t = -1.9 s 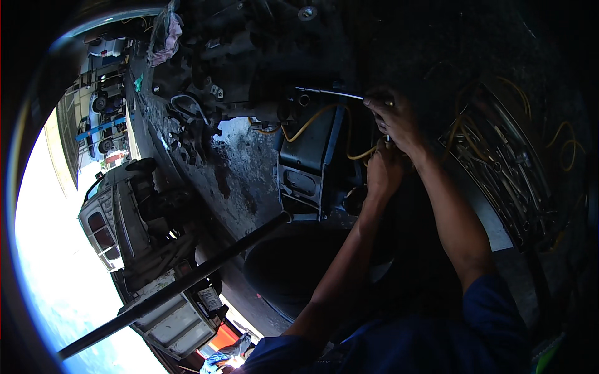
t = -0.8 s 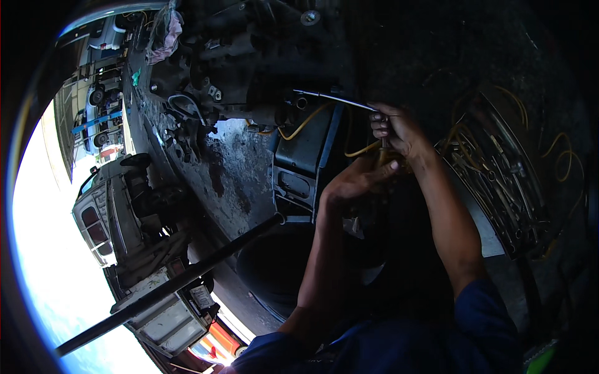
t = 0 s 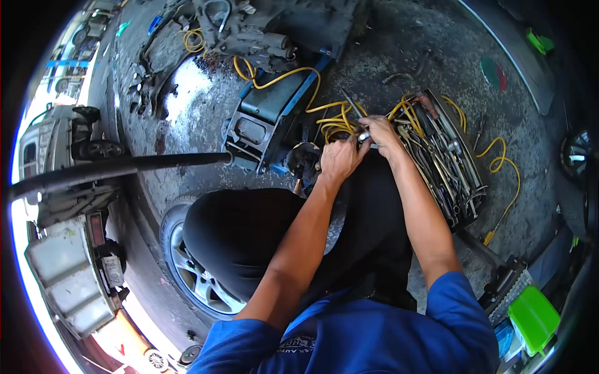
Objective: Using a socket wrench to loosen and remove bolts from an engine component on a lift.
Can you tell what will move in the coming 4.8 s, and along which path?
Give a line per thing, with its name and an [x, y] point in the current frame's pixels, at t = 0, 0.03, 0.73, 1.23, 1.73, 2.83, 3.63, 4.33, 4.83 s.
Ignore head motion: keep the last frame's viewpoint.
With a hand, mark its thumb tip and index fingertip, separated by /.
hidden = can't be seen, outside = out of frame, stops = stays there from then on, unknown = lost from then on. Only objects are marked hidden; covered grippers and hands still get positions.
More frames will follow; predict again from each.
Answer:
chrome socket wrench with long extension: [358, 111] [362, 109] [336, 74] [316, 71] [309, 76] [310, 73] [309, 72] [305, 78] [300, 76]
long yellow cord: [276, 80] [276, 80] [276, 80] [261, 78] [272, 87] [267, 87] stops
left hand: [366, 140]/[353, 139] [368, 143]/[354, 143] [261, 41]/[244, 42] [285, 84]/[273, 84] [282, 70]/[293, 71] [286, 65]/[297, 62] [287, 69]/[303, 66] [284, 70]/[299, 66] [287, 65]/[299, 68]
right hand: [361, 116]/[357, 120] [365, 114]/[362, 119] [353, 79]/[349, 83] [351, 78]/[350, 83] [336, 78]/[334, 84] [336, 81]/[336, 86] [336, 80]/[336, 85] [331, 87]/[329, 92] [328, 85]/[328, 89]

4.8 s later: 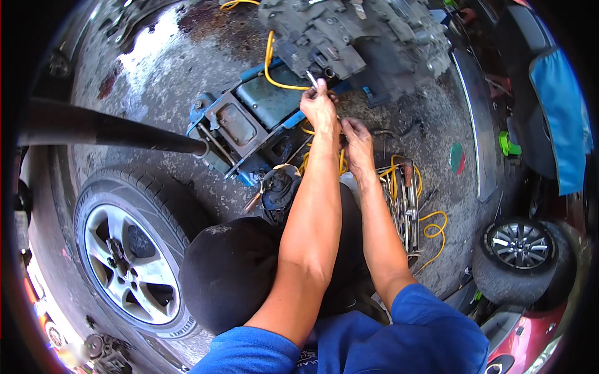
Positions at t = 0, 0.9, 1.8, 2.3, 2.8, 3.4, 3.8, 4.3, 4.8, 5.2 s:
chrome socket wrench with long extension: [323, 95] [330, 97] [326, 94] [324, 115] [345, 141] [337, 117] [330, 112] stops
left hand: [320, 77]/[325, 85] [318, 78]/[327, 82] [313, 76]/[321, 79] [324, 100]/[323, 107] [355, 129]/[352, 141] [310, 82]/[319, 82] [309, 81]/[307, 81] [314, 82]/[310, 88] [318, 83]/[315, 89] [317, 83]/[317, 89]
right hand: [345, 121]/[342, 124] [351, 115]/[346, 117] [337, 121]/[339, 121] [346, 143]/[349, 138] [378, 123]/[372, 125] [352, 136]/[341, 141] [344, 121]/[336, 129] [342, 119]/[334, 125] [337, 121]/[332, 128] [334, 121]/[329, 126]

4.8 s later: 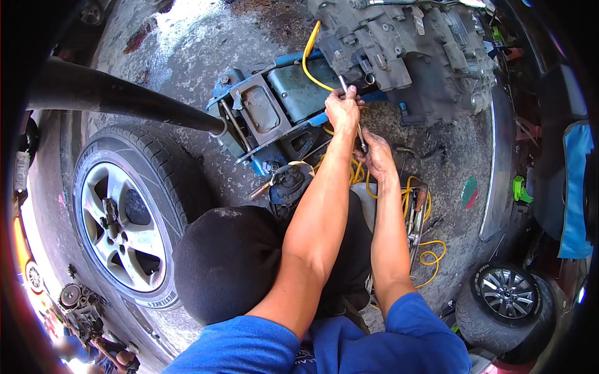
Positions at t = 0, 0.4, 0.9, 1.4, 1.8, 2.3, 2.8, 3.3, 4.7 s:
chrome socket wrench with long extension: [358, 123] [356, 121] [352, 105] [358, 104] [358, 102] [359, 116] [356, 104] [355, 117] [357, 105]
left hand: [354, 86]/[349, 91] [353, 86]/[351, 91] [349, 83]/[354, 90] [352, 88]/[351, 94] [357, 87]/[352, 92] [355, 86]/[355, 92] [355, 87]/[350, 93] [355, 86]/[347, 91] [350, 80]/[342, 77]
right hand: [365, 129]/[358, 135] [361, 128]/[355, 132] [359, 126]/[356, 127] [364, 122]/[367, 122] [369, 120]/[368, 119] [362, 121]/[357, 123] [363, 120]/[365, 122] [359, 120]/[362, 120] [356, 117]/[361, 121]

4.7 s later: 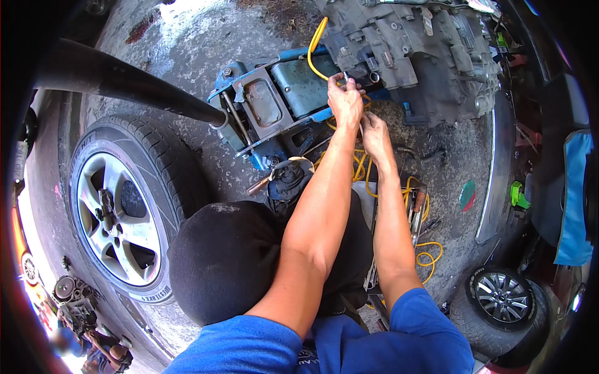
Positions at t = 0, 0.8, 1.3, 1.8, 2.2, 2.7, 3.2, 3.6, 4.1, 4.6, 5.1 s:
chrome socket wrench with long extension: [358, 103] [375, 133] [368, 146] [355, 130] [381, 122] [358, 108] [352, 105] [355, 101] [351, 106] stops
long yellow cord: [322, 76] [322, 76] [322, 76] [322, 76] [319, 93] [318, 99] [329, 94] stops
left hand: [353, 77]/[344, 74] [379, 121]/[377, 131] [387, 139]/[381, 149] [334, 82]/[346, 89] [350, 93]/[337, 93] [355, 91]/[352, 94] [353, 90]/[348, 94] [352, 85]/[353, 94] [354, 93]/[348, 98] [354, 92]/[350, 97] [346, 91]/[342, 93]
right hand: [357, 115]/[362, 119] [392, 135]/[382, 132] [412, 131]/[406, 133] [370, 146]/[354, 148] [396, 144]/[391, 146] [371, 124]/[360, 124] [360, 120]/[359, 123] [360, 115]/[361, 122] [362, 123]/[365, 120] [360, 121]/[363, 117] [355, 121]/[360, 117]

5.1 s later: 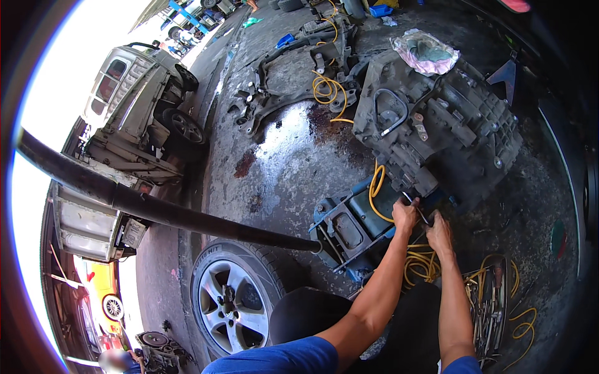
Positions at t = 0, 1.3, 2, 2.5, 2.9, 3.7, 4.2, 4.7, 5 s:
chrome socket wrench with long extension: [418, 210] [413, 208] [413, 207] [408, 209] [409, 211] [451, 234] [474, 235] [423, 208] [419, 205]
left hand: [411, 198]/[409, 201] [412, 199]/[413, 199] [407, 197]/[394, 190] [405, 196]/[391, 188] [398, 191]/[395, 189] [445, 242]/[440, 243] [422, 206]/[415, 207] [378, 184]/[396, 183] [379, 182]/[398, 182]
right hand: [423, 223]/[428, 217] [423, 220]/[425, 221] [420, 222]/[428, 216] [416, 220]/[423, 217] [418, 224]/[422, 223] [449, 234]/[442, 242] [487, 224]/[482, 222] [429, 221]/[428, 219] [424, 215]/[423, 215]

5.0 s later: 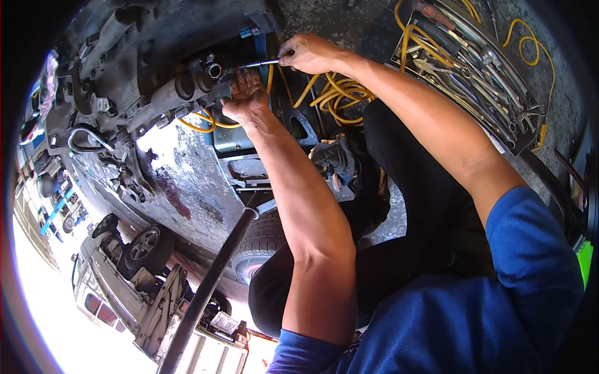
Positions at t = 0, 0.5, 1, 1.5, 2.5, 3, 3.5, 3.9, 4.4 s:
left hand: [217, 100]/[229, 72] [212, 103]/[225, 75] [212, 102]/[225, 78] [213, 97]/[227, 75] [225, 82]/[228, 70] [230, 77]/[233, 64] stops
right hand: [278, 62]/[281, 60] [275, 63]/[276, 62] [264, 64]/[279, 59] [265, 61]/[276, 52] [290, 58]/[291, 54] [294, 53]/[295, 52] [288, 56]/[292, 58] [284, 58]/[288, 59] [288, 57]/[295, 60]

